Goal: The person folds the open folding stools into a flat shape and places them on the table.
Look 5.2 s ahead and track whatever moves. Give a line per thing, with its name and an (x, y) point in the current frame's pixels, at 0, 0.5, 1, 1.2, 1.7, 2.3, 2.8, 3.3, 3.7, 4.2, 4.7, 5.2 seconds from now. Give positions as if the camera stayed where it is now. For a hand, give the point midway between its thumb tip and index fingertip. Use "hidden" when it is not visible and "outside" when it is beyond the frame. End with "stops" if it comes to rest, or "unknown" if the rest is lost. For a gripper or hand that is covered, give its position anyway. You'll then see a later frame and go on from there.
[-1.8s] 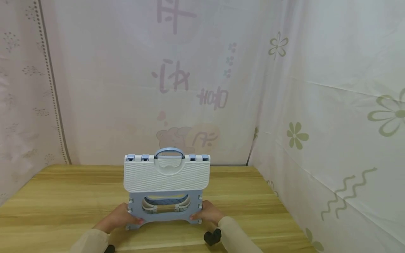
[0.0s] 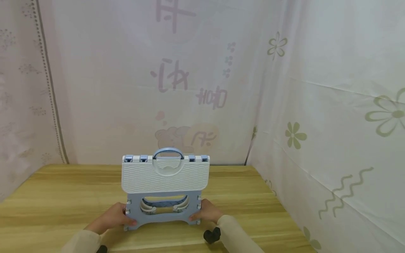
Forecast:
left hand: (142, 220) (142, 220) (143, 220) (143, 219) (143, 219) (142, 219) (135, 216) (140, 213) stops
right hand: (197, 214) (196, 214) (197, 214) (197, 213) (196, 214) (196, 214) (204, 217) (204, 205) stops

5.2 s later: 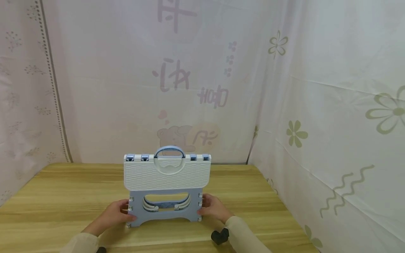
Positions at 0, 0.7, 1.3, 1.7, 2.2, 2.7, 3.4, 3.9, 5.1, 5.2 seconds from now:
left hand: (142, 211) (142, 211) (143, 211) (142, 211) (143, 211) (143, 211) (143, 211) (143, 211) (149, 205) (149, 205)

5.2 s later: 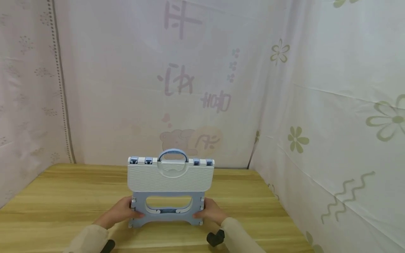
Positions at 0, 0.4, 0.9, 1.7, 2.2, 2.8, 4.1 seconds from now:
left hand: (151, 208) (150, 212) (150, 214) (150, 213) (149, 217) (149, 220) (150, 221)
right hand: (200, 209) (201, 211) (202, 215) (202, 216) (202, 218) (204, 220) (204, 221)

